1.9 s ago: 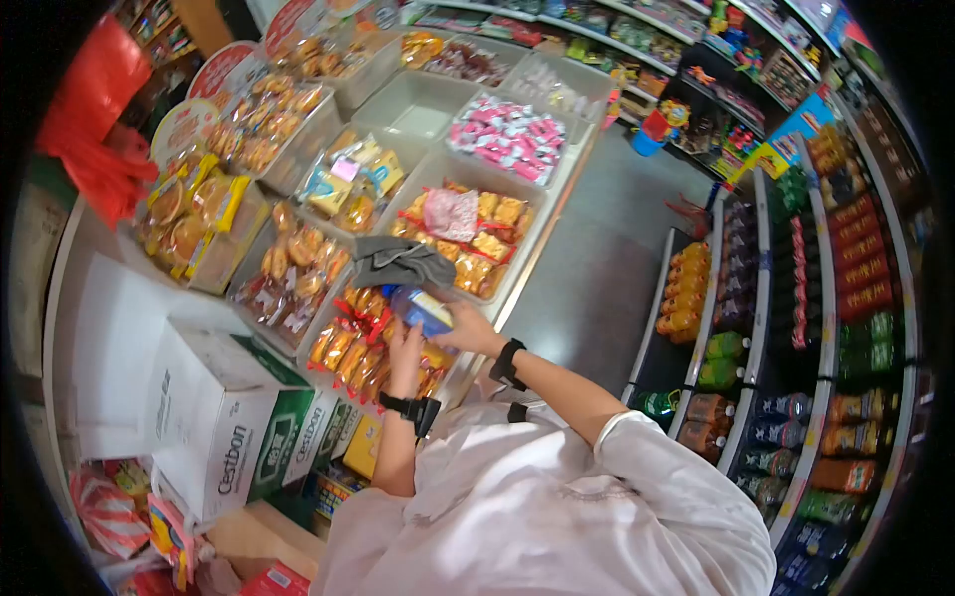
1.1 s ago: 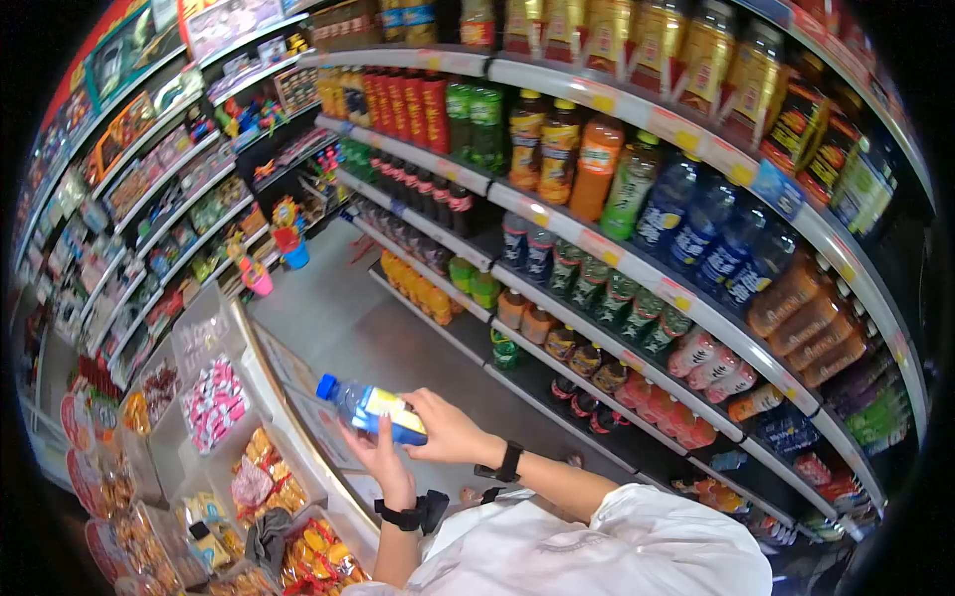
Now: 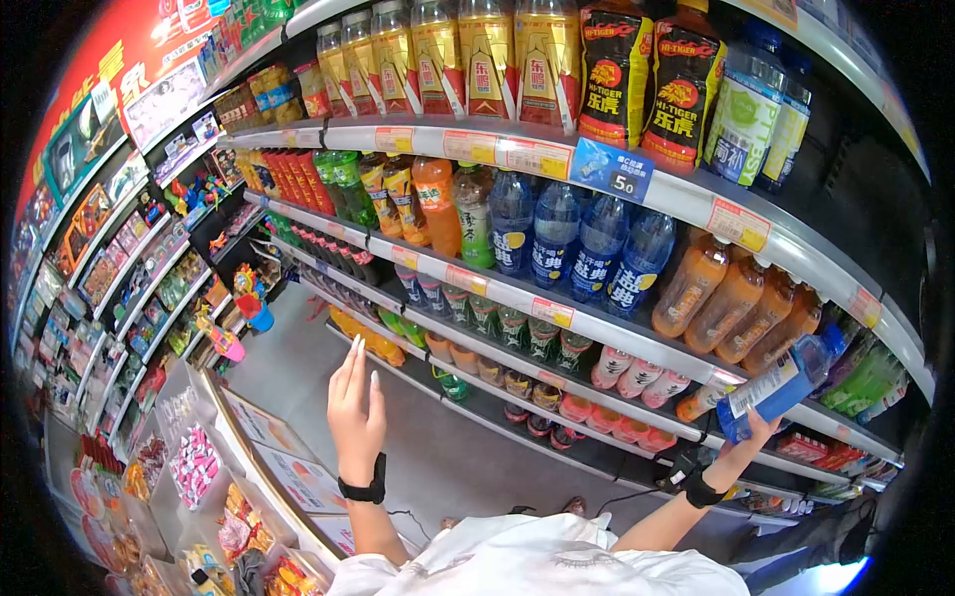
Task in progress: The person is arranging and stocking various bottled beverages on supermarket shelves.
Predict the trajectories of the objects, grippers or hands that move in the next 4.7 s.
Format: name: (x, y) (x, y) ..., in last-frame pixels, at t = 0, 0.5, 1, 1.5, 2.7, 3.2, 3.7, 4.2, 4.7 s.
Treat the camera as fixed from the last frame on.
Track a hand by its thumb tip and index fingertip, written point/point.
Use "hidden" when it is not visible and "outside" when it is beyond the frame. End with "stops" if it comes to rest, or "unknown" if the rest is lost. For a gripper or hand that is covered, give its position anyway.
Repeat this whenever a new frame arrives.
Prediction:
blue drink bottle with yellow and white label: (779, 386) (772, 381) (765, 383) (768, 388) (765, 385) (875, 300) (834, 172) (822, 142) (811, 131)
left hand: (373, 381)/(361, 347) (390, 412)/(386, 377) (441, 432)/(452, 401) (455, 432)/(463, 407) (502, 443)/(510, 420) (649, 389)/(682, 359) (797, 279)/(818, 218) (787, 260)/(801, 201) (783, 258)/(790, 200)
right hand: (756, 412)/(773, 386) (749, 413)/(767, 386) (744, 417)/(762, 389) (750, 417)/(763, 391) (745, 417)/(764, 385) (853, 338)/(868, 295) (824, 209)/(831, 155) (799, 157)/(826, 124) (782, 165)/(837, 138)

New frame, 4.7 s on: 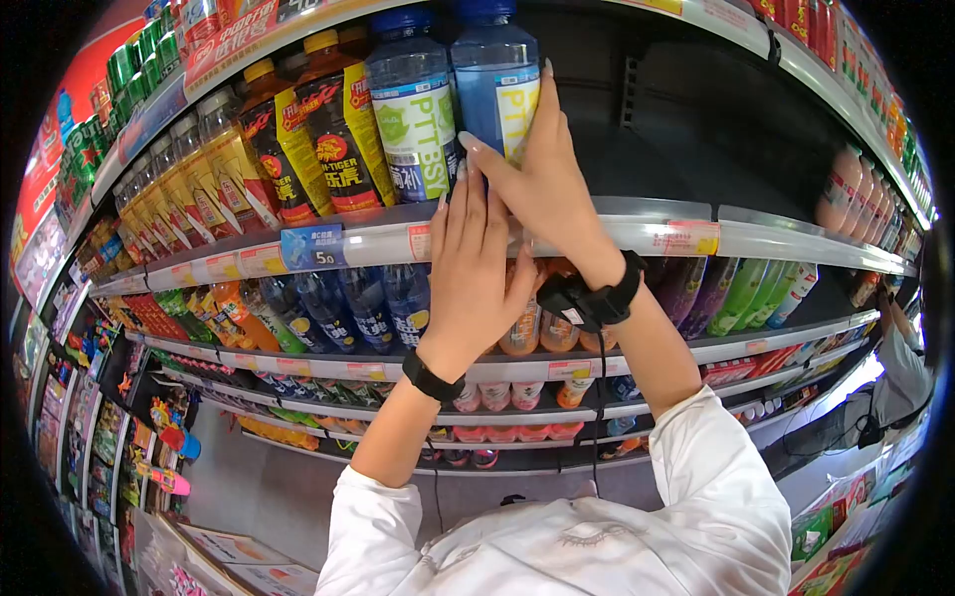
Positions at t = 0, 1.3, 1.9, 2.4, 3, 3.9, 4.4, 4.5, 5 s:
blue drink bottle with yellow and white label: (497, 89) (490, 103) (490, 102) (488, 111) stops
left hand: (518, 248)/(496, 184) (524, 253)/(491, 189) (524, 254)/(496, 191) (416, 416)/(410, 397) (314, 541)/(304, 508) (144, 450)/(131, 429) (111, 303)/(108, 291) (119, 257)/(106, 237) (140, 235)/(139, 216)
right hand: (471, 151)/(552, 72) (485, 167)/(529, 127) (482, 164)/(527, 119) (476, 166)/(528, 116) (425, 232)/(457, 181) (216, 263)/(215, 236) (208, 261)/(195, 235) (209, 264)/(197, 237) (215, 269)/(196, 237)

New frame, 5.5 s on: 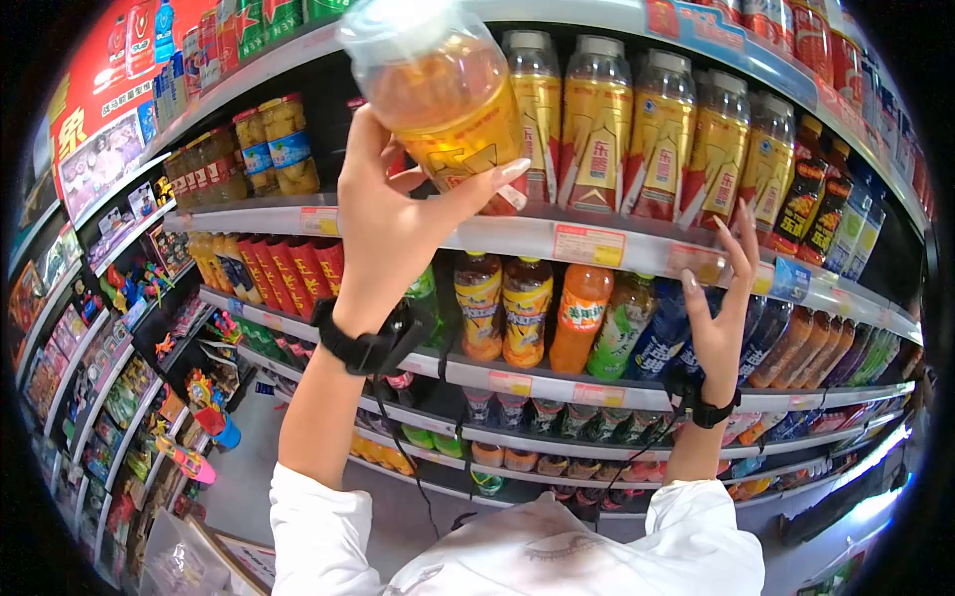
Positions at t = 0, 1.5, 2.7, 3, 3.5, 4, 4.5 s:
gold and red energy drink bottle: (443, 104) (913, 302) (880, 243) stops
left hand: (499, 175)/(434, 107) (894, 309)/(872, 349) (870, 311)/(874, 286) (853, 310)/(858, 280) (659, 333)/(645, 267) (542, 255)/(505, 193) (546, 160)/(511, 134)
right hand: (685, 276)/(723, 224) (901, 318)/(894, 298) (871, 271)/(868, 238) (883, 261)/(885, 238) (832, 326)/(844, 290) (712, 291)/(719, 245) (676, 282)/(683, 240)

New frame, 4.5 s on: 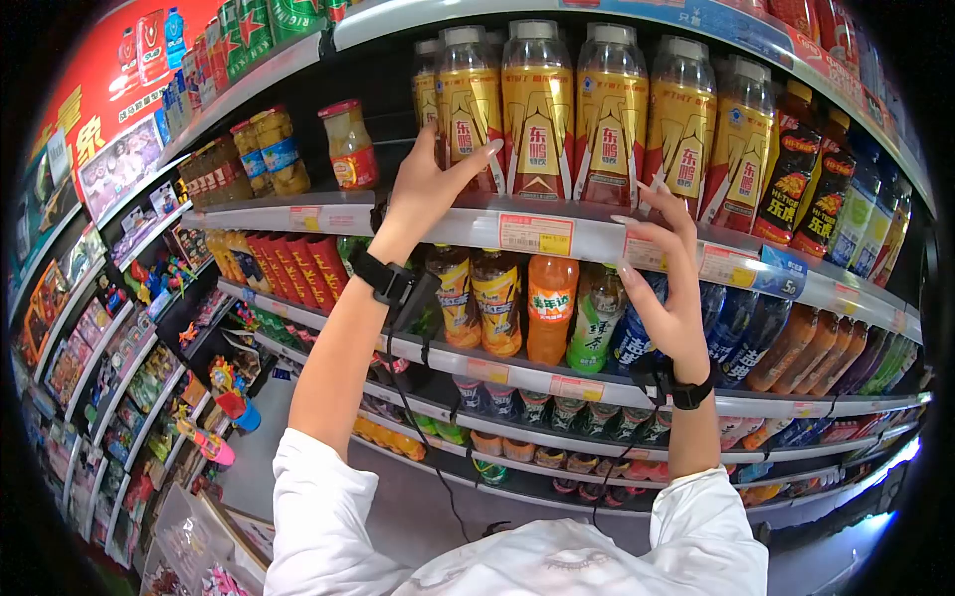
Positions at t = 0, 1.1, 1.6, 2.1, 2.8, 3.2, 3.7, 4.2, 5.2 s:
gold and red energy drink bottle: (470, 112) (535, 199) (908, 373) hidden (916, 253) (909, 248) stops
left hand: (489, 152)/(463, 128) (617, 309)/(548, 226) (847, 439)/(885, 360) (901, 344)/(878, 361) (904, 312)/(905, 302) (905, 312)/(906, 301) (892, 318)/(899, 300) (772, 364)/(781, 322) (563, 174)/(498, 113)
right hand: (625, 273)/(627, 226) (674, 362)/(716, 238) (861, 428)/(898, 354) unknown

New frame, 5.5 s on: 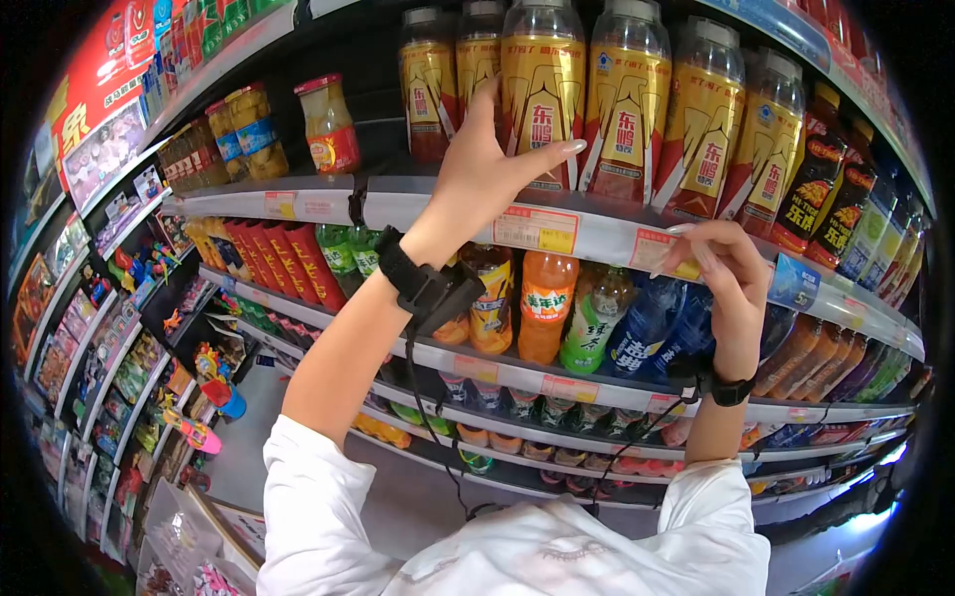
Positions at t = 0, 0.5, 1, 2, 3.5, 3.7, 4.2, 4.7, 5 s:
gold and red energy drink bottle: (542, 95) (551, 73) (865, 283) hidden (918, 272) (921, 275) (914, 265) (916, 269) (920, 271)
left hand: (575, 149)/(514, 85) (589, 152)/(511, 56) (858, 393)/(867, 243) unknown
right hand: (701, 258)/(682, 233) (718, 262)/(697, 238) (870, 405)/(907, 287) unknown

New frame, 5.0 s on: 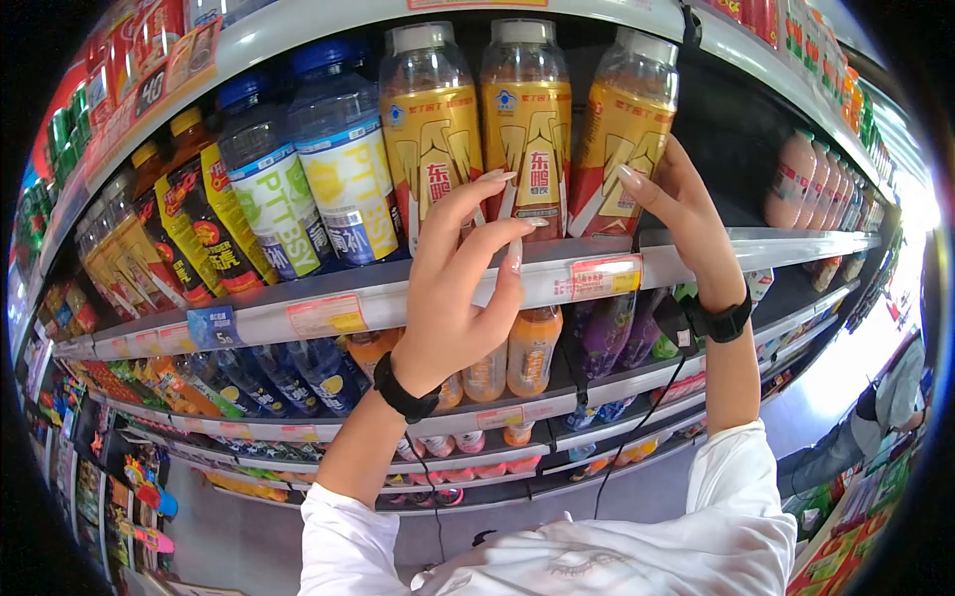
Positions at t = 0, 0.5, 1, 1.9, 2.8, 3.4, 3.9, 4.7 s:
gold and red energy drink bottle: (624, 134) (636, 139) (686, 173) (138, 355) (66, 322) (89, 285) (94, 279) (76, 303)
left hand: (503, 257)/(525, 227) (502, 255)/(524, 230) (502, 283)/(513, 247) (176, 426)/(114, 370) (82, 340)/(71, 322) (105, 309)/(97, 289) (106, 304)/(105, 286) (90, 335)/(69, 314)
right hand: (621, 171)/(625, 131) (628, 187)/(646, 134) (652, 207)/(703, 171) (166, 430)/(147, 340) (150, 380)/(130, 351) (169, 388)/(147, 361) (166, 389)/(145, 363) (187, 366)/(155, 332)

